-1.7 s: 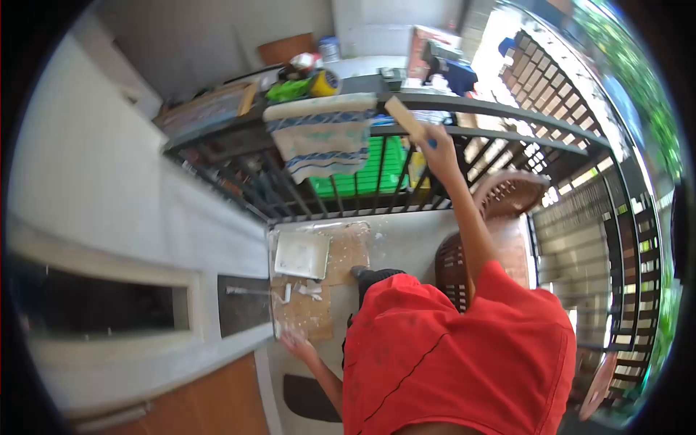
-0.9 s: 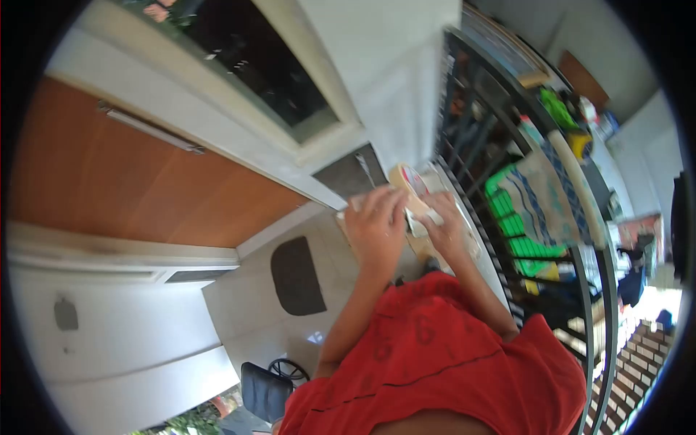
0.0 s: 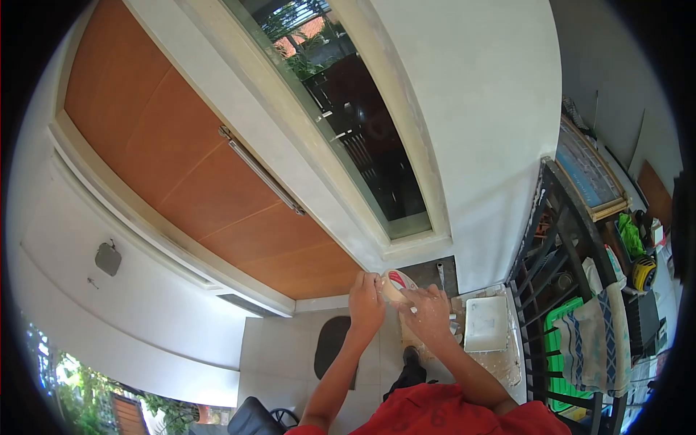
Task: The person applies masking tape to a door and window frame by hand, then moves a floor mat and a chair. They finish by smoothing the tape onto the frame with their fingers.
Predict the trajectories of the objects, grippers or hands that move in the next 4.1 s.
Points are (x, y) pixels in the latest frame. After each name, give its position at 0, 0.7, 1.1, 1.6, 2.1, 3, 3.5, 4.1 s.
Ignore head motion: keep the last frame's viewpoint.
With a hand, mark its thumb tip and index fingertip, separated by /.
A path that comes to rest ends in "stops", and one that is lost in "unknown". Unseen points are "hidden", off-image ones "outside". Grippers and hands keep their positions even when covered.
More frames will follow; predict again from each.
roll of beige masking tape: (398, 288) (339, 225) (333, 193) (347, 198) (344, 186) (274, 91) (259, 66) (248, 94)
left hand: (377, 283)/(377, 281) (327, 211)/(327, 209) (312, 169)/(317, 169) (307, 155)/(311, 155) (279, 118)/(280, 118) outside outside outside
right hand: (396, 306)/(405, 292) (333, 231)/(346, 222) (330, 196)/(345, 210) (339, 201)/(354, 217) (337, 182)/(347, 195) (265, 103)/(278, 100) (247, 78)/(263, 72) (240, 108)/(259, 98)

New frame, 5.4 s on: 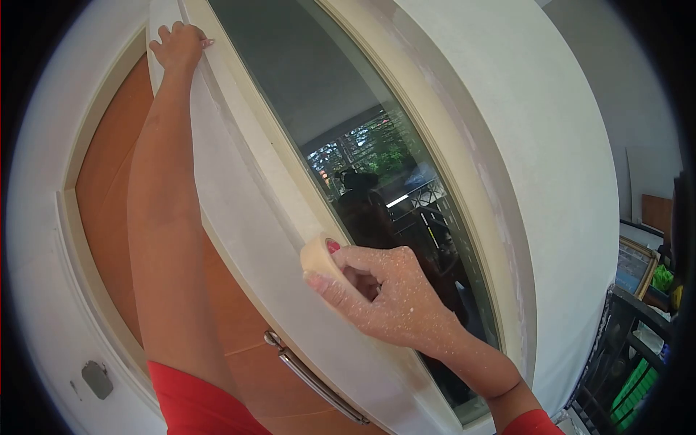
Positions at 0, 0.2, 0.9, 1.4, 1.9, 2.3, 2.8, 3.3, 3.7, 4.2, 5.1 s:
roll of beige masking tape: (329, 269) (325, 263) (342, 257) (328, 259) (330, 258) (321, 263) (317, 264) (314, 265) (313, 268) (321, 276) (316, 272)
left hand: (206, 43)/(198, 40) (205, 42)/(198, 41) (205, 33)/(203, 31) (202, 43)/(202, 40) (199, 43)/(202, 40) (202, 44)/(204, 42) (201, 40)/(203, 38) (210, 49)/(208, 42) (225, 74)/(228, 54) (225, 99)/(227, 72) unknown
right hand: (319, 285)/(336, 286) (314, 284)/(332, 284) (330, 268)/(354, 278) (315, 273)/(339, 280) (317, 271)/(336, 273) (307, 273)/(330, 282) (301, 264)/(326, 282) (298, 263)/(328, 283) (294, 275)/(328, 286) (305, 301)/(324, 287) unknown

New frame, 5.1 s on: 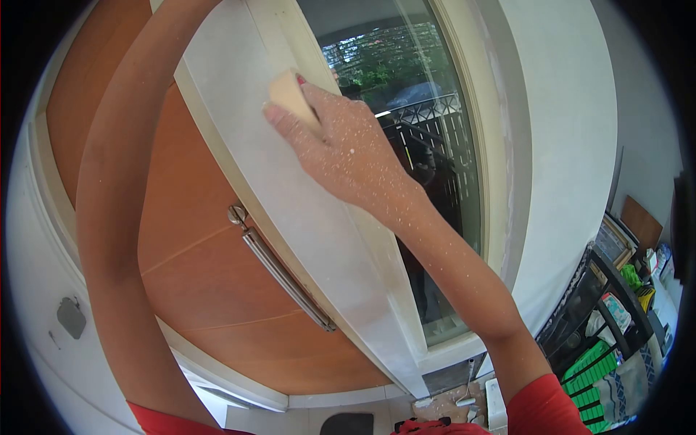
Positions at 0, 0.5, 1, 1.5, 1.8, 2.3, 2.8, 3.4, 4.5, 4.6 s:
roll of beige masking tape: (301, 106) (298, 103) (299, 101) (311, 117) (320, 130) (307, 125) (314, 137) (319, 143) (331, 151) (332, 141)

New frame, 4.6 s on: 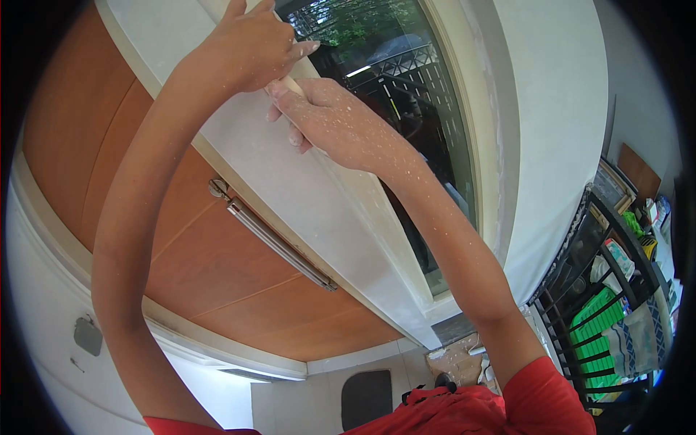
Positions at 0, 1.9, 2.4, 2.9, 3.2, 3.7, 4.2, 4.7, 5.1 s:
roll of beige masking tape: (290, 91) hidden hidden hidden (380, 241) stops

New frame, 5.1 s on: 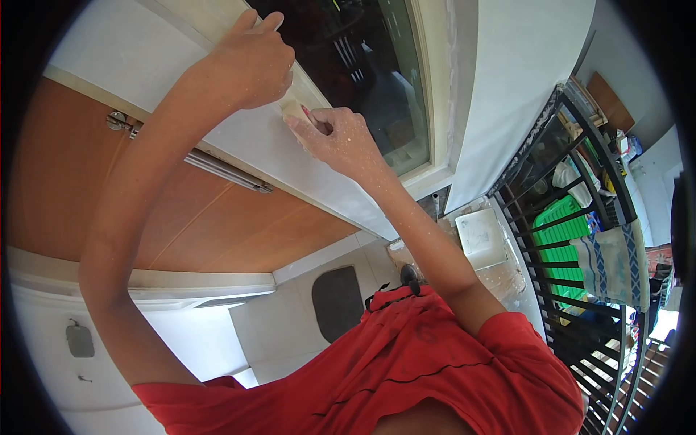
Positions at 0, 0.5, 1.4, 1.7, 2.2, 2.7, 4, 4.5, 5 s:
roll of beige masking tape: (301, 122) (305, 130) (318, 134) (319, 142) (324, 148) (331, 151) (362, 181) stops
left hand: (283, 73)/(256, 80) (295, 88)/(269, 91) (306, 93)/(273, 94) (312, 101)/(279, 103) (326, 103)/(290, 104) (328, 105)/(292, 107) (337, 124)/(306, 125) (347, 131)/(315, 133) (369, 141)/(351, 145)
right hand: (293, 124)/(316, 145) (298, 140)/(318, 152) (306, 130)/(322, 153) (312, 139)/(327, 158) (331, 174)/(338, 162) (329, 158)/(334, 161) (356, 182)/(369, 195) (366, 193)/(367, 195) (359, 183)/(366, 194)

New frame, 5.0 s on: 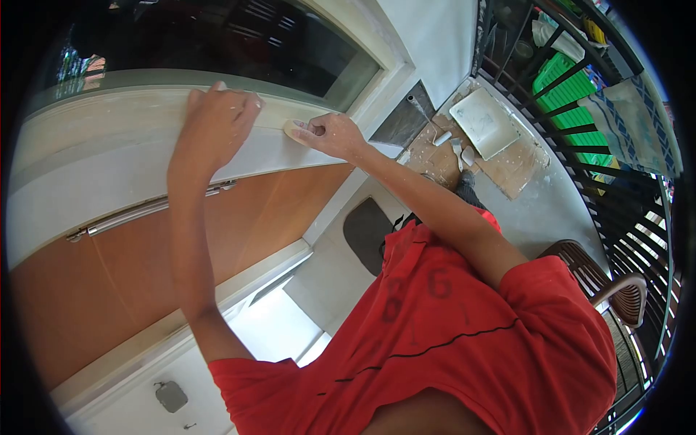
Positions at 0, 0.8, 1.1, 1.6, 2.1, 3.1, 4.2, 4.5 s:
roll of beige masking tape: (301, 133) (308, 138) (316, 138) (342, 147) (342, 140) (358, 142) (373, 154) (372, 152)
left hand: (253, 102)/(247, 114) (338, 154)/(329, 149) (340, 152)/(336, 154) (340, 156)/(344, 158) (350, 152)/(350, 151) (367, 152)/(364, 153) (372, 153)/(372, 157) (376, 157)/(379, 158)
right hand: (295, 135)/(314, 140) (297, 135)/(322, 143) (303, 133)/(330, 140) (336, 143)/(345, 145) (331, 136)/(348, 137) (352, 139)/(359, 133) (356, 148)/(363, 139) (346, 138)/(354, 131)

